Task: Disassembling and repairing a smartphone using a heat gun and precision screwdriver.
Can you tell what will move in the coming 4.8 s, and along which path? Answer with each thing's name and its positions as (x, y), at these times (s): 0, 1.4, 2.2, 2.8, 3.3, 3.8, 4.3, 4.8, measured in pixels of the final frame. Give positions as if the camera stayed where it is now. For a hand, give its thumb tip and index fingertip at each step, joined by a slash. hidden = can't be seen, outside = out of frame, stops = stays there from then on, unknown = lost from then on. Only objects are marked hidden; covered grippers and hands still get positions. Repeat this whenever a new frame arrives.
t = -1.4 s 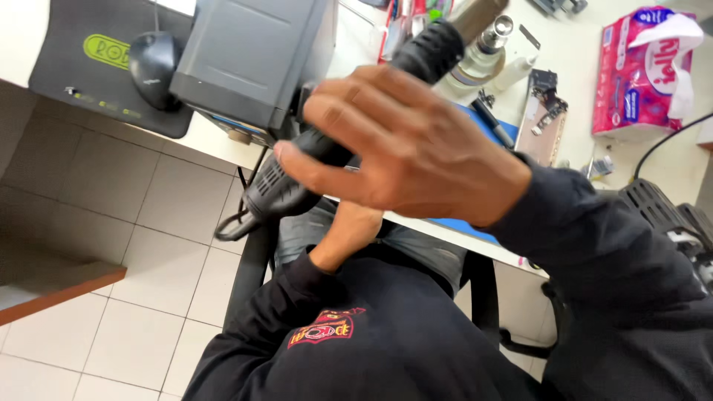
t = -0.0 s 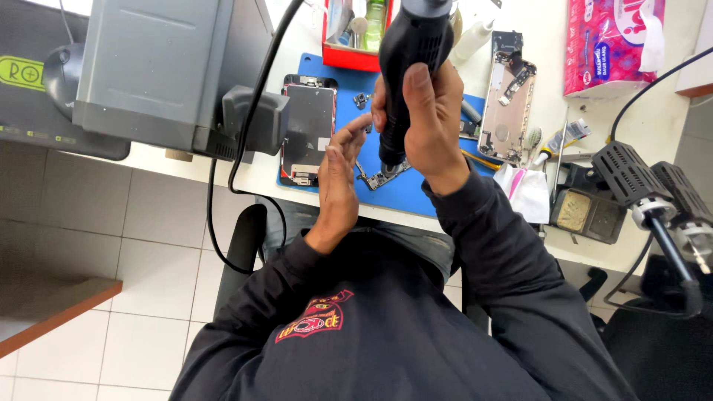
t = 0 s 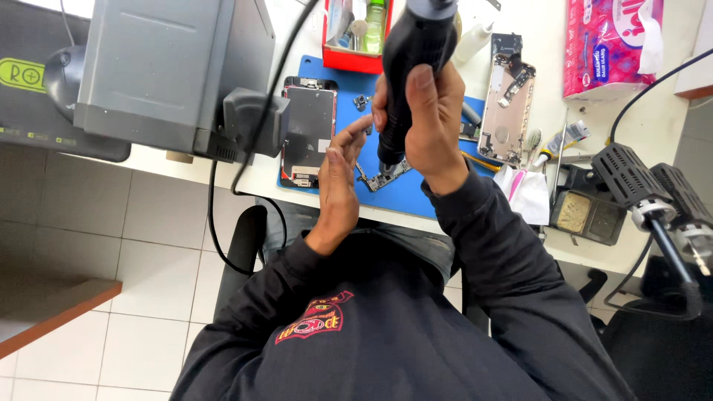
black hot air gun: (412, 74) (422, 84) (473, 70) (488, 84) (402, 81) (480, 84) (410, 85) (445, 96)
phone logic board: (382, 177) (382, 177) (400, 167) (407, 165) (390, 169) stops
left hand: (331, 149)/(368, 120) (346, 147)/(369, 129) (399, 182)/(384, 166) (398, 169)/(393, 158) (346, 158)/(347, 122) (359, 146)/(367, 112) (338, 152)/(361, 115) (351, 150)/(372, 114)
right hand: (413, 69)/(388, 80) (374, 101)/(391, 113) (414, 73)/(439, 104) (432, 86)/(450, 113) (351, 93)/(369, 116) (424, 84)/(441, 111) (359, 94)/(375, 113) (393, 104)/(408, 127)

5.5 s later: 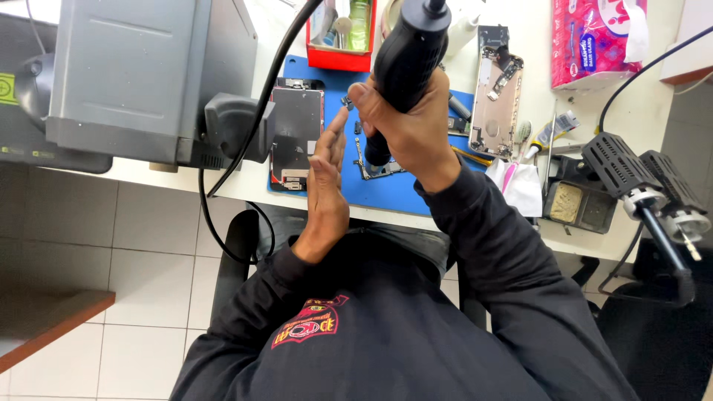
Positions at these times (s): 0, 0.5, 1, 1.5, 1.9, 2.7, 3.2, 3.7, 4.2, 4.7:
black hot air gun: (405, 69) (398, 69) (433, 83) (455, 79) (456, 73) (463, 74) (473, 74) (475, 75) (469, 75) (418, 76)
phone logic board: (381, 170) (381, 170) (392, 168) (398, 168) (406, 165) (394, 169) (395, 169) (400, 165) (400, 164) (377, 155)
left hand: (314, 159)/(342, 111) (312, 166)/(336, 115) (377, 163)/(376, 131) (383, 173)/(373, 171) (362, 170)/(406, 143) (376, 167)/(364, 163) (375, 172)/(365, 164) (381, 168)/(375, 169) (381, 166)/(376, 168) (369, 167)/(365, 157)
right hand: (348, 86)/(365, 112) (341, 76)/(358, 104) (381, 90)/(404, 105) (379, 93)/(413, 105) (386, 85)/(425, 100) (399, 81)/(428, 109) (408, 78)/(437, 107) (408, 80)/(444, 108) (401, 83)/(437, 108) (362, 84)/(397, 106)

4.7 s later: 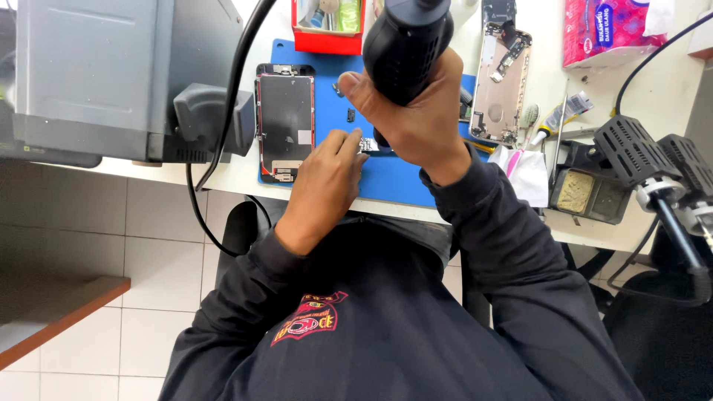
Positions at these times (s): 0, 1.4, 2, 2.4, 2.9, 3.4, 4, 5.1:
black hot air gun: (402, 61) (376, 59) (421, 67) (412, 59) (422, 55) (388, 56) (408, 54) (219, 113)
phone logic board: (370, 146) (354, 163) (372, 147) (379, 146) (374, 144) (357, 168) (376, 147) (381, 144)
left hand: (362, 157)/(357, 147) (326, 162)/(332, 169) (334, 157)/(341, 167) (347, 150)/(352, 167) (335, 154)/(345, 161) (332, 135)/(320, 148) (370, 151)/(356, 127) (339, 146)/(336, 118)
right hand: (342, 72)/(380, 95) (311, 78)/(340, 100) (351, 76)/(382, 106) (344, 70)/(382, 103) (353, 65)/(387, 102) (326, 64)/(347, 71) (343, 80)/(374, 79) (201, 190)/(189, 195)

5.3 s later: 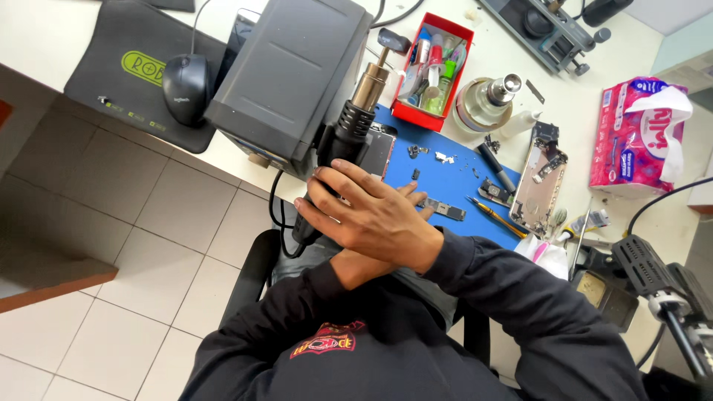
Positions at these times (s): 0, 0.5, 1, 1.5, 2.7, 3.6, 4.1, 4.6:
phone logic board: (439, 207) (437, 212) (445, 202) (447, 192) (504, 198) (529, 188) stops
left hand: (400, 206)/(403, 188) (425, 204)/(427, 184) (439, 209)/(437, 193) (426, 182)/(428, 185) (488, 231)/(497, 207) (495, 227)/(497, 225) (464, 246)/(469, 238) (446, 248)/(458, 236)
right hand: (308, 203)/(306, 196) (445, 221)/(455, 193) (458, 217)/(464, 215) (467, 206)/(463, 204) (498, 218)/(511, 215) (515, 206)/(536, 207) (383, 203)/(398, 192) (354, 221)/(361, 203)

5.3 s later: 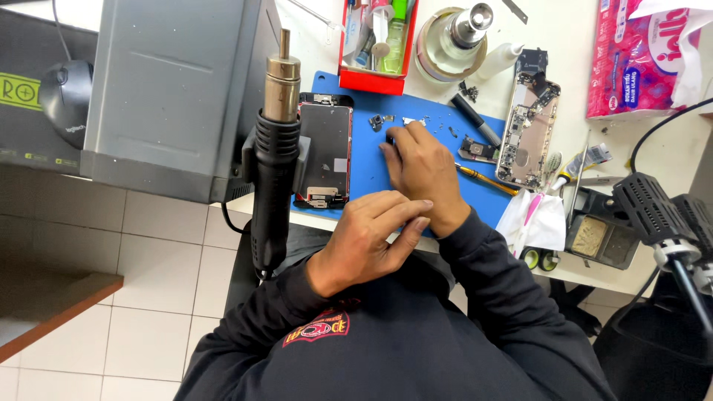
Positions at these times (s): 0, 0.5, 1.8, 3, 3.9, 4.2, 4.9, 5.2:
phone screen assembly: (324, 151) (324, 151) (324, 151) (370, 163) (390, 171) (390, 168) (397, 164) (397, 165)
small black rectangular phone part: (389, 138) hidden (392, 124) stops
left hand: (424, 218)/(435, 209) (413, 228)/(425, 215) (425, 256)/(437, 239) (371, 185)/(370, 162) (376, 155)/(354, 128) (371, 147)/(345, 119) (373, 157)/(347, 140) (373, 157)/(349, 141)
right hand: (382, 143)/(389, 136) (375, 130)/(376, 117) (334, 209)/(347, 196) (388, 200)/(393, 145) (435, 203)/(448, 143) (453, 186)/(465, 134) (458, 179)/(458, 161) (458, 181)/(457, 166)

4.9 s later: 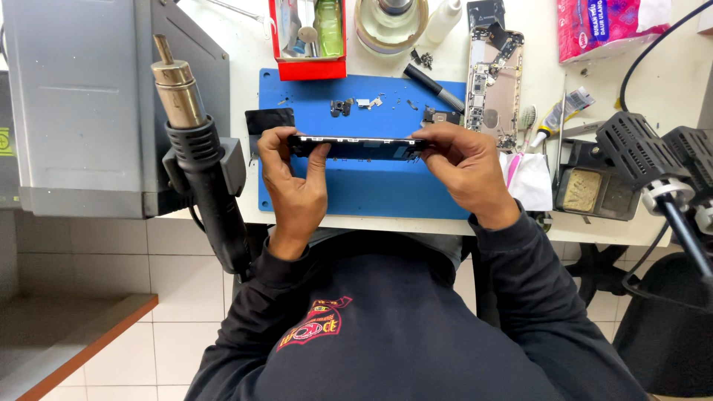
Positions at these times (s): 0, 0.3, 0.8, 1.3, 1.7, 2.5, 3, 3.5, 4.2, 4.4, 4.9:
phone screen assembly: (356, 147) (356, 148) (357, 150) (361, 151) (364, 158) (346, 160) (334, 162) (337, 168) stops
yellow precision screwdriver: (454, 149) (454, 149) (454, 149) (454, 149) (454, 149) (439, 144) (431, 146) (389, 170) (393, 173) (396, 173) (400, 176)
left hand: (322, 144)/(292, 132) (322, 144)/(293, 133) (321, 147)/(292, 135) (322, 145)/(294, 127) (358, 145)/(340, 108) (349, 166)/(317, 120) (329, 162)/(311, 126) (333, 158)/(322, 127) (342, 157)/(318, 122) (347, 157)/(316, 120) (357, 162)/(315, 114)
right hand: (422, 152)/(415, 133) (422, 153)/(414, 139) (424, 157)/(418, 141) (426, 157)/(420, 138) (396, 173)/(386, 162) (438, 156)/(444, 144) (439, 154)/(437, 145) (395, 172)/(389, 174) (393, 173)/(390, 173) (396, 172)/(394, 174) (402, 173)/(396, 176)

